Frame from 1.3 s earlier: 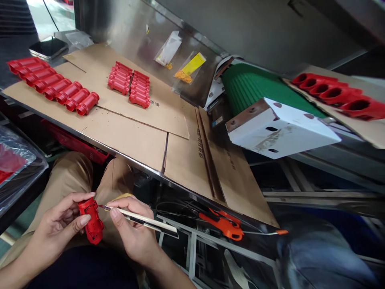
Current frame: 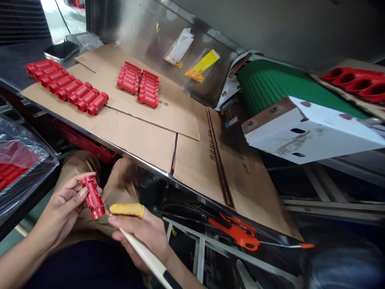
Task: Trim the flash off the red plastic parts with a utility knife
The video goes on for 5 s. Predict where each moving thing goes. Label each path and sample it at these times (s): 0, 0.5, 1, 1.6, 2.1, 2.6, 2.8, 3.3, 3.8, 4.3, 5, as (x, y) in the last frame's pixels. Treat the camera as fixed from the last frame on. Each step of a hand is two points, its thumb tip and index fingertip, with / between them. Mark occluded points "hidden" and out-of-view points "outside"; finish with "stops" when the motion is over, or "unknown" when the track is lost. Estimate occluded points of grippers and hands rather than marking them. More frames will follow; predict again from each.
cream utility knife: (147, 258) (136, 259) (164, 243) (140, 194) (141, 197) (136, 203) (140, 232) (137, 237) (139, 237) (141, 244) (141, 239)
red plastic tube part: (93, 197) (93, 200) (87, 208) (93, 203) (92, 201) (83, 201) (76, 196) (79, 200) (78, 202) (76, 205) (82, 204)
left hand: (90, 185)/(94, 175) (89, 189)/(95, 176) (88, 187)/(98, 175) (86, 188)/(105, 188) (86, 189)/(102, 190) (95, 205)/(93, 189) (89, 198)/(89, 191) (92, 202)/(92, 195) (90, 205)/(92, 199) (89, 209)/(87, 197) (93, 206)/(91, 205)
right hand: (113, 232)/(106, 218) (103, 239)/(97, 229) (137, 211)/(128, 206) (109, 189)/(115, 200) (109, 190)/(112, 203) (104, 196)/(107, 208) (109, 209)/(103, 196) (104, 218)/(98, 206) (105, 219)/(98, 210) (108, 220)/(102, 214) (107, 217)/(102, 213)

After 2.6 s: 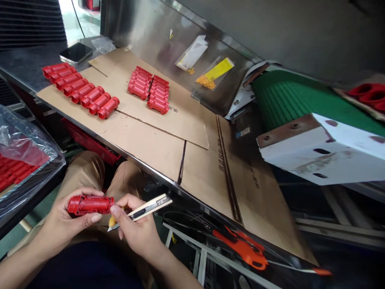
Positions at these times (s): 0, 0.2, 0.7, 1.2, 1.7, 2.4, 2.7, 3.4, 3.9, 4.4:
cream utility knife: (143, 211) (147, 244) (145, 249) (146, 249) (148, 257) (147, 250) (150, 240) (147, 252) (148, 224) (158, 233)
red plastic tube part: (91, 206) (85, 200) (87, 204) (87, 207) (84, 209) (90, 209) (86, 207) (88, 206) (90, 209) (89, 209)
left hand: (102, 210)/(100, 193) (97, 203)/(97, 195) (100, 208)/(100, 200) (98, 211)/(99, 203) (97, 215)/(94, 201) (100, 212)/(98, 210) (98, 211)/(97, 203) (97, 208)/(95, 210) (102, 214)/(101, 207) (90, 215)/(97, 200)
right hand: (111, 202)/(113, 214) (116, 215)/(112, 202) (111, 225)/(106, 213) (112, 226)/(106, 217) (115, 227)/(110, 221) (114, 224)/(110, 220) (116, 225)/(113, 217) (113, 229)/(109, 221) (117, 217)/(113, 213) (126, 258)/(122, 248)

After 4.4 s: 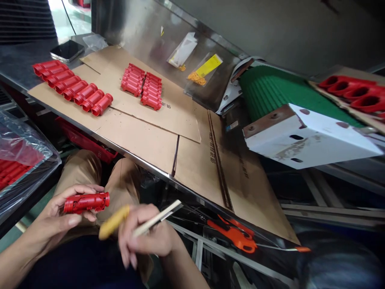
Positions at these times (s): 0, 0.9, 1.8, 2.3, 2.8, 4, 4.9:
cream utility knife: (153, 221) (141, 203) (137, 194) (138, 195) (138, 197) (163, 201) (155, 209)
red plastic tube part: (87, 202) (93, 202) (93, 215) (92, 214) (90, 216) (122, 126) (129, 179)
left hand: (87, 206)/(94, 194) (95, 200)/(99, 188) (102, 215)/(98, 195) (104, 213)/(99, 196) (100, 211)/(102, 200) (131, 131)/(124, 113) (144, 182)/(121, 157)
right hand: (123, 243)/(120, 237) (106, 198)/(105, 198) (104, 193)/(102, 193) (106, 194)/(99, 193) (104, 196)/(99, 196) (134, 188)/(126, 184) (118, 202)/(128, 167)

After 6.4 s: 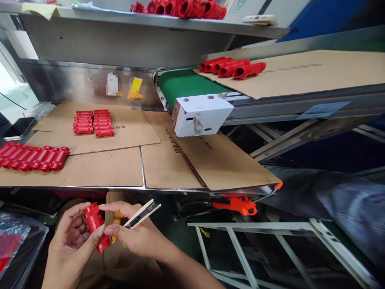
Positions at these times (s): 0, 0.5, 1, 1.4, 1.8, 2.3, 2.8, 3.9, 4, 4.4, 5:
cream utility knife: (140, 218) (143, 217) (155, 216) (157, 220) (152, 205) (133, 241) (131, 253) (123, 280) (122, 277) (122, 276) outside
red plastic tube part: (97, 227) (98, 228) (72, 155) (71, 157) stops
red plastic tube part: (105, 133) (105, 133) (105, 133) (107, 133) (104, 219) (88, 247) (82, 251) (73, 251) (74, 250) (74, 251) (77, 252)
left hand: (103, 222)/(89, 205) (102, 222)/(92, 207) (75, 158)/(74, 155) (113, 133)/(109, 132) (105, 222)/(104, 219) (68, 245)/(73, 256) (83, 242)/(73, 244) (68, 239)/(71, 230) (69, 240)/(70, 230) (68, 241)/(70, 231) (72, 243)/(77, 232)
right hand: (100, 231)/(95, 208) (100, 231)/(98, 214) (121, 221)/(114, 217) (123, 226)/(118, 220) (122, 208)/(124, 215) (100, 238)/(107, 250) (93, 254)/(100, 261) (89, 277)/(80, 270) (86, 280)/(76, 271) (85, 278)/(79, 273) (88, 277)/(73, 276)

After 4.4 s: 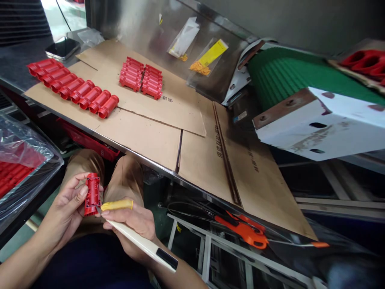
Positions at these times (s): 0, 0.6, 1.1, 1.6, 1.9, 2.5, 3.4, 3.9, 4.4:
cream utility knife: (140, 242) (132, 259) (138, 252) (134, 250) (123, 276) (141, 243) (140, 249) (145, 234) (144, 230)
red plastic tube part: (92, 194) (93, 196) (93, 203) (93, 203) (94, 202) (86, 193) (84, 195) (90, 197) (90, 194)
left hand: (93, 186)/(92, 176) (94, 188)/(96, 179) (97, 190)/(107, 183) (98, 190)/(106, 184) (97, 189)/(105, 184) (90, 195)/(77, 185) (84, 197)/(71, 189) (89, 196)/(81, 186) (88, 194)/(80, 188)
right hand: (102, 224)/(99, 218) (102, 222)/(93, 217) (97, 238)/(90, 232) (93, 236)/(88, 232) (92, 233)/(82, 234) (111, 215)/(108, 209) (110, 215)/(107, 211) (111, 208)/(109, 205) (115, 260)/(109, 251)

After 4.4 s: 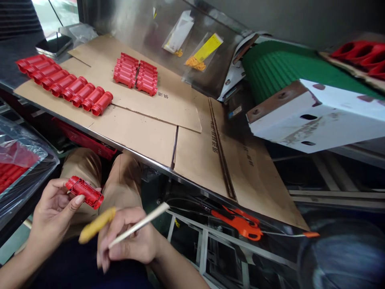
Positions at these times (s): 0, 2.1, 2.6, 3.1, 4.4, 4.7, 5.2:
cream utility knife: (138, 226) (129, 203) (136, 220) (148, 246) (146, 262) (138, 249) (132, 252)
red plastic tube part: (85, 192) (92, 209) (87, 200) (82, 192) (83, 195) (78, 205) (78, 201)
right hand: (108, 255)/(104, 247) (105, 194)/(110, 199) unknown

